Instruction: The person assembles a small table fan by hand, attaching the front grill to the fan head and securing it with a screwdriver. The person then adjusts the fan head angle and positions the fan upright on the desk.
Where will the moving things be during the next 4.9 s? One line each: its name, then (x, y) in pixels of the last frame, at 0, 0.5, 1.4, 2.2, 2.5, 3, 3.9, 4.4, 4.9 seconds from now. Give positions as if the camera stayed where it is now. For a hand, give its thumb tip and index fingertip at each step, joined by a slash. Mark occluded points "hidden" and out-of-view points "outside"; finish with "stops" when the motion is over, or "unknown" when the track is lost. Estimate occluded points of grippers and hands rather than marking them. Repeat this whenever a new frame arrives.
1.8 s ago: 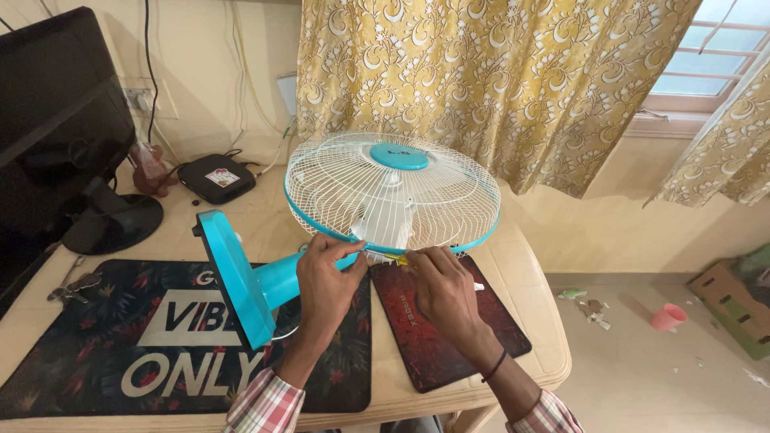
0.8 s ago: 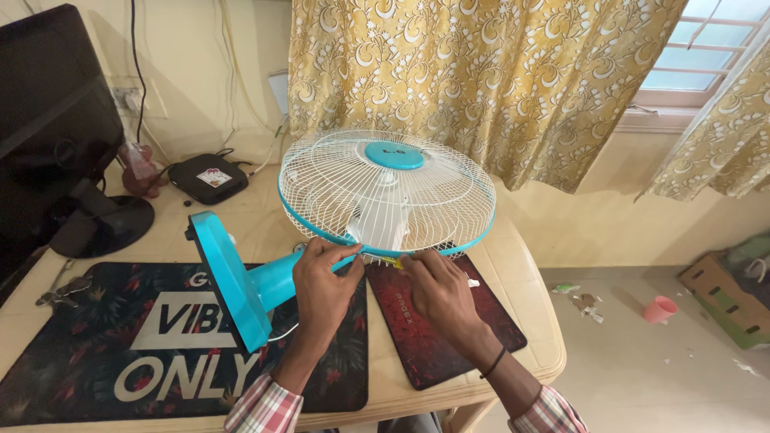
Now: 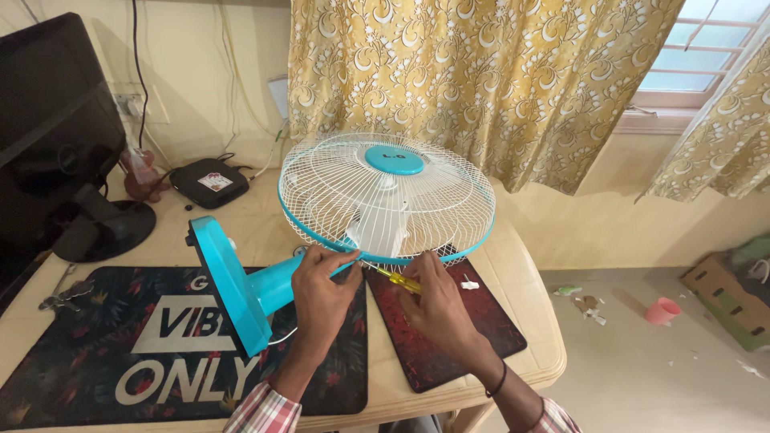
yellow-handled screwdriver: (398, 279) (392, 273) (390, 273) (391, 266) (388, 267) (386, 266) (384, 277) (370, 275) (375, 279)
left hand: (359, 266)/(355, 248) (359, 265)/(355, 250) (347, 261)/(338, 236) (351, 260)/(342, 244) (346, 258)/(337, 244) (346, 256)/(349, 239) (339, 265)/(342, 248) (339, 261)/(342, 246) (348, 266)/(343, 248)
right hand: (397, 286)/(411, 272) (398, 283)/(401, 275) (396, 284)/(401, 274) (399, 279)/(399, 265) (397, 279)/(398, 266) (395, 281)/(395, 268) (382, 284)/(392, 274) (380, 282)/(382, 282) (383, 285)/(379, 286)

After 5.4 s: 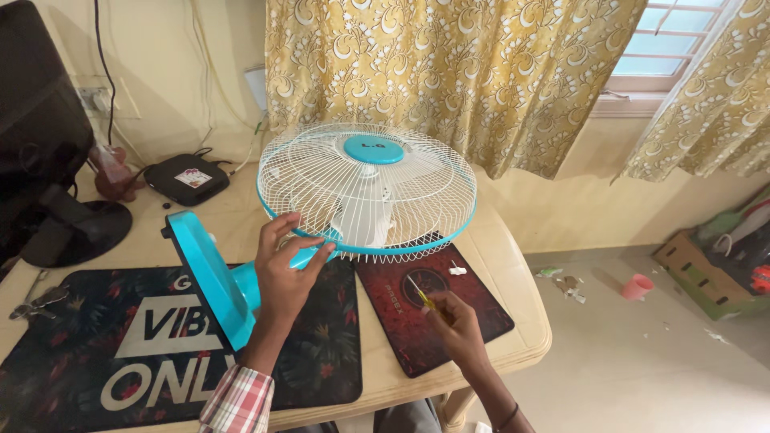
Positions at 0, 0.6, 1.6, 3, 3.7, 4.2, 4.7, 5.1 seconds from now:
yellow-handled screwdriver: (426, 300) (478, 251) (474, 244) (410, 308) stops
small white plastic wing knob: (457, 271) (457, 271) hidden hidden hidden (408, 270) (477, 248) (493, 232)
left hand: (332, 247)/(319, 238) (330, 252)/(318, 245) (302, 267)/(280, 242) (327, 270)/(308, 250) (325, 268)/(306, 243) (312, 270)/(303, 255) (318, 269)/(306, 246) (310, 261)/(306, 253)
right hand: (426, 310)/(425, 304) (470, 248)/(466, 252) (452, 242)/(463, 227) (444, 292)/(442, 271) (440, 281)/(444, 276) (417, 262)/(406, 273) (497, 230)/(468, 230) (476, 213)/(472, 211)

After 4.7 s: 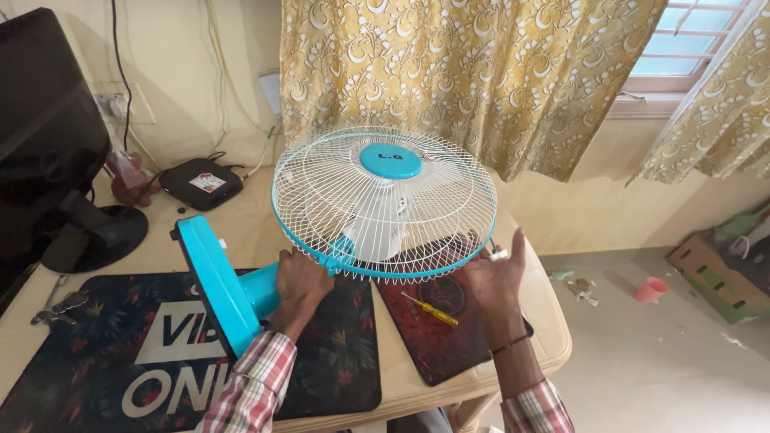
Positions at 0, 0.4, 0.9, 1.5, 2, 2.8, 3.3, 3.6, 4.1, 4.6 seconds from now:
turquoise and white table fan: (367, 223) (373, 226) (381, 230) (378, 228) (376, 220) stops
small white plastic wing knob: (499, 254) (517, 238) (538, 227) (526, 223) (528, 219) (451, 189) (464, 247) (398, 276) (359, 257) (354, 256)
left hand: (336, 275)/(325, 251) (328, 267)/(324, 259) (337, 285)/(333, 259) (341, 295)/(336, 258) stops
right hand: (519, 235)/(488, 234) (498, 218)/(493, 216) (513, 209)/(513, 214) (501, 206)/(512, 217) (499, 206)/(517, 213) (435, 179)/(447, 155) (451, 237)/(457, 238) (394, 288)/(388, 274) (361, 262)/(359, 251) (357, 261)/(353, 251)

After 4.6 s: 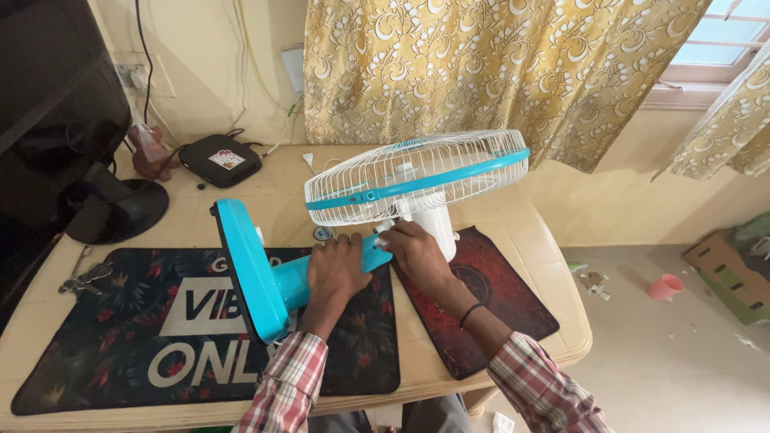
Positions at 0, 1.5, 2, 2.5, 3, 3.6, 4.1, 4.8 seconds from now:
right hand: (385, 247)/(381, 237) (375, 240)/(386, 255) (388, 259)/(369, 248) (371, 236)/(377, 233) (394, 263)/(372, 247) (374, 239)/(377, 236) (403, 260)/(385, 237) (368, 240)/(378, 242)

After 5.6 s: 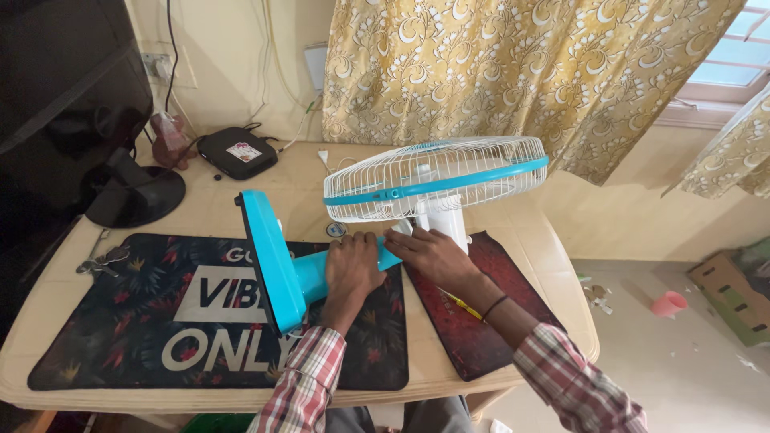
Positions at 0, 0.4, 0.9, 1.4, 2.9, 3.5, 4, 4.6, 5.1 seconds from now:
right hand: (411, 260)/(388, 242) (388, 246)/(395, 245) (393, 239)/(394, 230) (410, 260)/(390, 249) (407, 255)/(391, 241) (390, 233)/(398, 229) (412, 260)/(393, 243) (386, 236)/(392, 232) (406, 241)/(409, 234)

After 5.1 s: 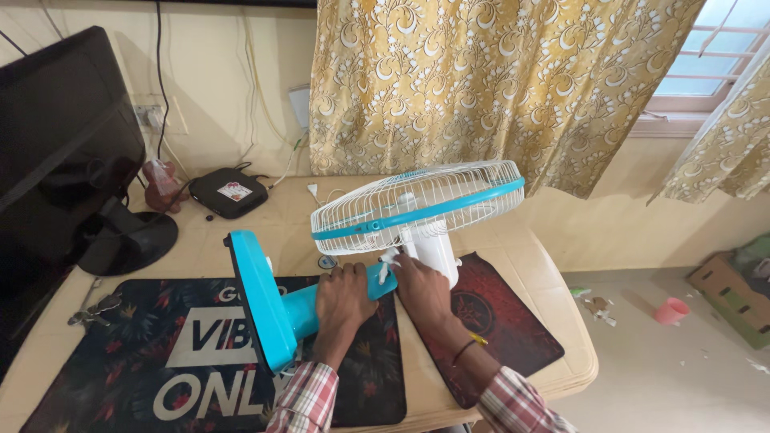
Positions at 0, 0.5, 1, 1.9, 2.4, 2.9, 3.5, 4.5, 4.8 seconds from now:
right hand: (395, 269)/(398, 262) (394, 288)/(381, 273) (372, 271)/(383, 269) (413, 290)/(381, 271) (402, 284)/(384, 274) (389, 283)/(383, 277) (376, 278)/(386, 278) (373, 273)/(391, 279) (373, 272)/(391, 284)

